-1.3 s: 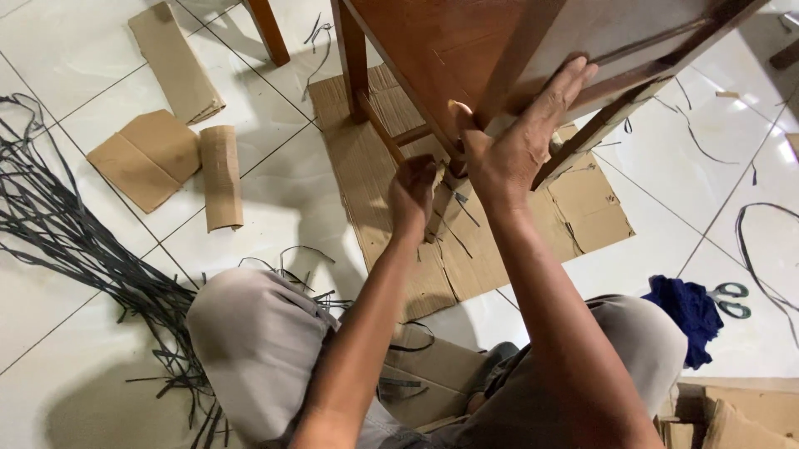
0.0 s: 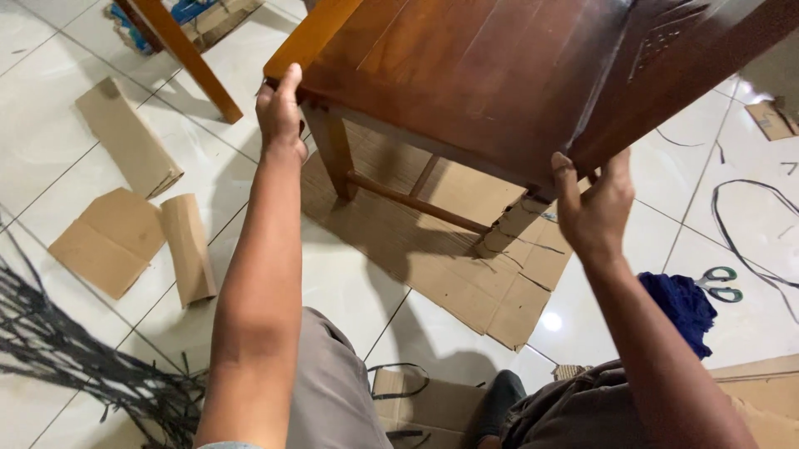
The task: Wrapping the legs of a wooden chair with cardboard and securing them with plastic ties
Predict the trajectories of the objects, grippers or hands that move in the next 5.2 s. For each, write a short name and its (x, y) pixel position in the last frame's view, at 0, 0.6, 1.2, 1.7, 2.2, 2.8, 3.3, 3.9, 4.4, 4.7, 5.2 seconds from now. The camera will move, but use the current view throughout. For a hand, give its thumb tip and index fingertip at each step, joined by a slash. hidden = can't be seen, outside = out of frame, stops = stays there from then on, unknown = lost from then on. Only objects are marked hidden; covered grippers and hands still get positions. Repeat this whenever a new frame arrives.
brown wooden chair: (481, 87) (474, 92) (452, 128) (442, 141) (444, 142) (439, 136) (433, 148) stops
left hand: (296, 71)/(292, 71) (309, 96)/(305, 99) (309, 179)/(313, 169) (321, 224)/(328, 215) (328, 221)/(337, 222) (395, 233)/(340, 220) (482, 290)/(481, 277) (515, 359)/(518, 353) (540, 378)/(540, 368) stops
right hand: (562, 156)/(588, 134) (586, 149)/(602, 134) (611, 132)/(615, 130) (614, 131)/(623, 123) (612, 124)/(614, 117) (594, 138)/(622, 113) (504, 251)/(507, 240) (525, 346)/(522, 341) (579, 388)/(588, 385) (570, 387)/(566, 381) (611, 415)/(620, 413)

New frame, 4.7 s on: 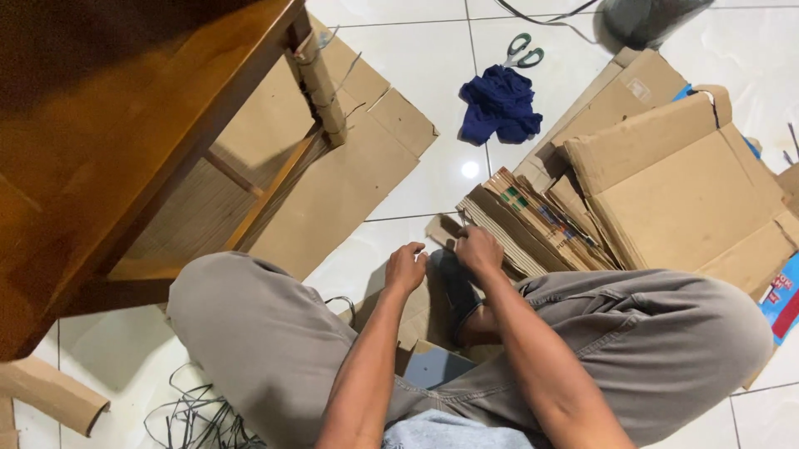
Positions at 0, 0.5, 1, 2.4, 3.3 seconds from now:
narrow folded cardboard strip: hidden hidden hidden (484, 166) (400, 206)
left hand: (423, 256)/(423, 249) (426, 254)/(427, 248) (428, 253)/(429, 248) (425, 249)/(428, 243) (420, 233)/(386, 204)
right hand: (461, 242)/(459, 238) (504, 237)/(510, 230) (494, 229)/(495, 222) (479, 171)/(487, 172) (430, 215)/(426, 193)

